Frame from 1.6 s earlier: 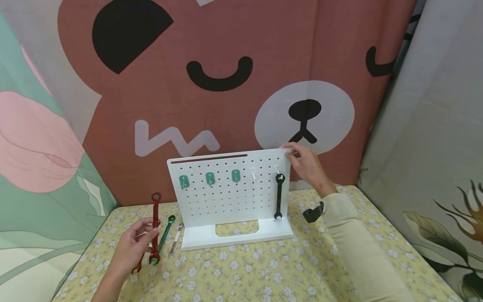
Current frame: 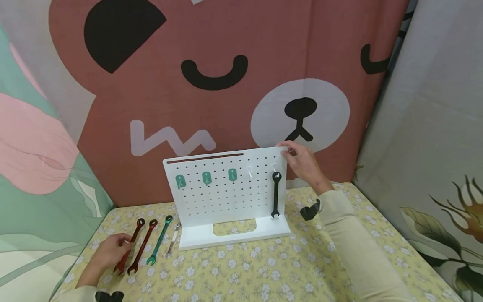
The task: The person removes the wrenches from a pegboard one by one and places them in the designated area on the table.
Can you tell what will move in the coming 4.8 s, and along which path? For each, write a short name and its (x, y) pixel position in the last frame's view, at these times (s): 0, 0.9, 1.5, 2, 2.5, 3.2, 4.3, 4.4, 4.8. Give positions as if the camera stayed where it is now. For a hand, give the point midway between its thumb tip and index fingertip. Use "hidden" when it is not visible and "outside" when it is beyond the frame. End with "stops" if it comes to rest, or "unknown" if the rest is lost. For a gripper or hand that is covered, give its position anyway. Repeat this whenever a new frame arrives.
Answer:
left hand: (133, 243) (132, 250) (134, 248) (158, 232) (214, 228) (267, 212) (284, 206) stops

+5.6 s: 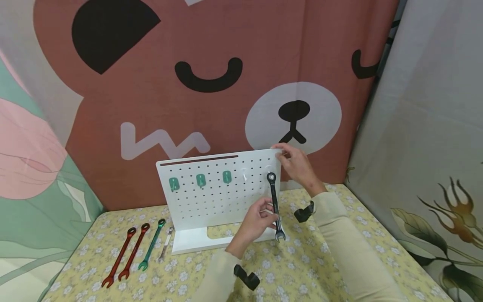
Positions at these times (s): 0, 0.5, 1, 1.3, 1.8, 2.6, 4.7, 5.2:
black combination wrench: (275, 206) (276, 206) (275, 208) (267, 213) (240, 223) (181, 241) hidden hidden
left hand: (280, 210) (281, 210) (279, 212) (272, 217) (244, 225) (183, 237) unknown

